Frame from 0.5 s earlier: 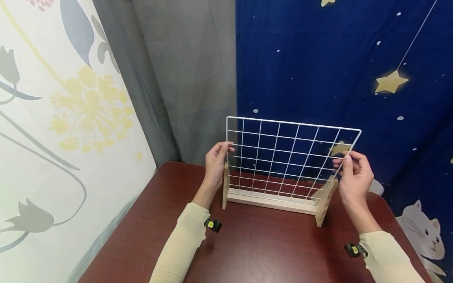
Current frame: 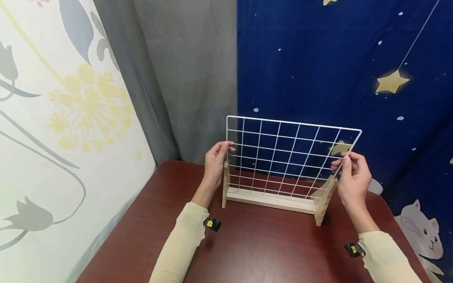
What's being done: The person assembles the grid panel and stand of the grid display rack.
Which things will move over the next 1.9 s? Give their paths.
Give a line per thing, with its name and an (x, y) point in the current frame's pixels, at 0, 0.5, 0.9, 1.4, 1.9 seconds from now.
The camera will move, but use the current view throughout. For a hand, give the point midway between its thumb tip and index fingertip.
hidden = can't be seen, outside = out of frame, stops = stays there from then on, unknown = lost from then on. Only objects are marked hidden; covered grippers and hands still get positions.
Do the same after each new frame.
left hand: (226, 144) (223, 151) (218, 164) (221, 174) unknown
right hand: (341, 155) (335, 164) (332, 181) (326, 194) unknown

